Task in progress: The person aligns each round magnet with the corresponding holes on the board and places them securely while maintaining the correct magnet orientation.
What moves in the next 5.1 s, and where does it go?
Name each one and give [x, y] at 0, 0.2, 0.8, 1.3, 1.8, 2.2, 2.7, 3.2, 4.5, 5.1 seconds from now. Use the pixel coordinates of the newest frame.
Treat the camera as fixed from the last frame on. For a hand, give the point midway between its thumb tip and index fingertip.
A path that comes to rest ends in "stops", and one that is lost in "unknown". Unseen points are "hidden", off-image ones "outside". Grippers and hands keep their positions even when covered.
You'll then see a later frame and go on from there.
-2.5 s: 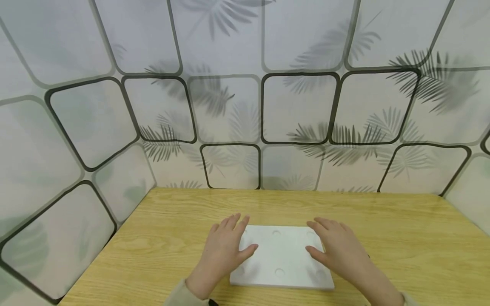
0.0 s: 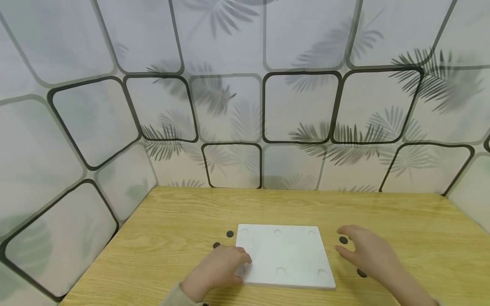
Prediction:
right hand: [335, 241] [342, 242] [342, 247] [344, 252] [348, 257] [350, 259] [352, 259] [357, 266] [361, 271] [361, 273]

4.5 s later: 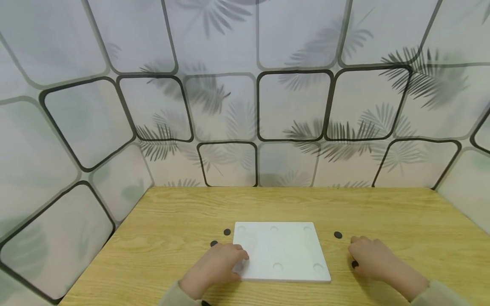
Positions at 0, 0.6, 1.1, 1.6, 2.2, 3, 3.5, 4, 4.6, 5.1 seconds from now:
round black magnet: [355, 264] [355, 264] [354, 265] [351, 263] [341, 261] [321, 261] [318, 265] stops
right hand: [355, 264] [355, 266] [357, 268] [352, 265] [343, 263] [326, 264] [324, 270] [321, 272] [319, 271] [317, 263]

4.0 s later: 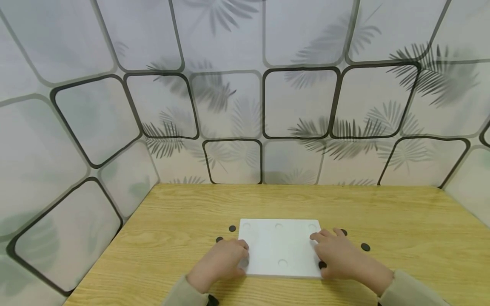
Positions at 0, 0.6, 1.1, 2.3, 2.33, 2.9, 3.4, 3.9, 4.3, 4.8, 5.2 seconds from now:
right hand: [326, 270] [324, 268] [322, 261] [324, 265] [324, 265] [326, 267] [325, 266] [327, 266] [326, 266] [331, 263] [334, 263]

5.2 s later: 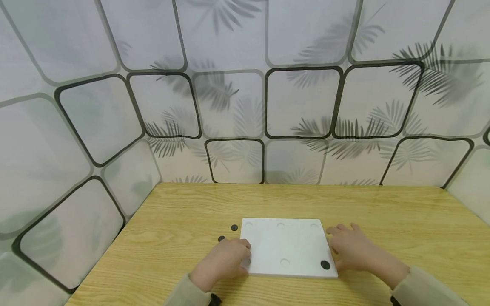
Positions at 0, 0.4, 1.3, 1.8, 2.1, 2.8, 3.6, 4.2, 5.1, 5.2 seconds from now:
right hand: [336, 263] [340, 259] [352, 249] [358, 248] [358, 247] [362, 244] [365, 245] [367, 245] [371, 248] [370, 249]

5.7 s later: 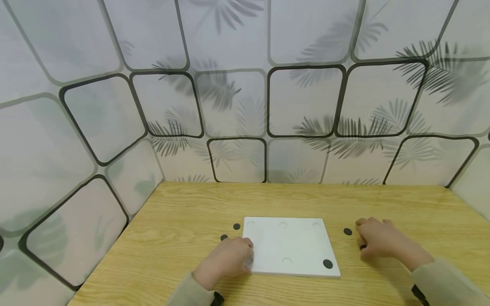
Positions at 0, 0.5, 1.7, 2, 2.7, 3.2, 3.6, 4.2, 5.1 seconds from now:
round black magnet: [363, 247] [357, 247] [343, 241] [342, 241] [337, 239] [332, 236] [330, 233] [322, 226] [316, 225]
right hand: [367, 249] [360, 249] [345, 244] [345, 244] [339, 242] [335, 239] [333, 236] [325, 228] [319, 227]

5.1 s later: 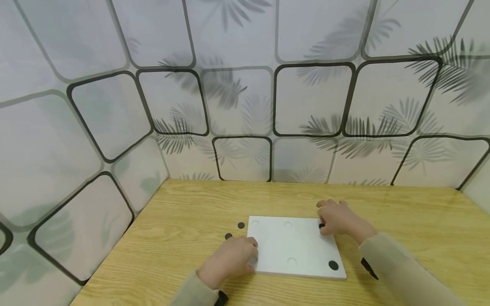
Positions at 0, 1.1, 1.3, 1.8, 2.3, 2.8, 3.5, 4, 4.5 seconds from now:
right hand: [325, 228] [324, 228] [327, 227] [341, 227] [350, 228] [353, 230] [355, 233] [358, 235] [358, 236]

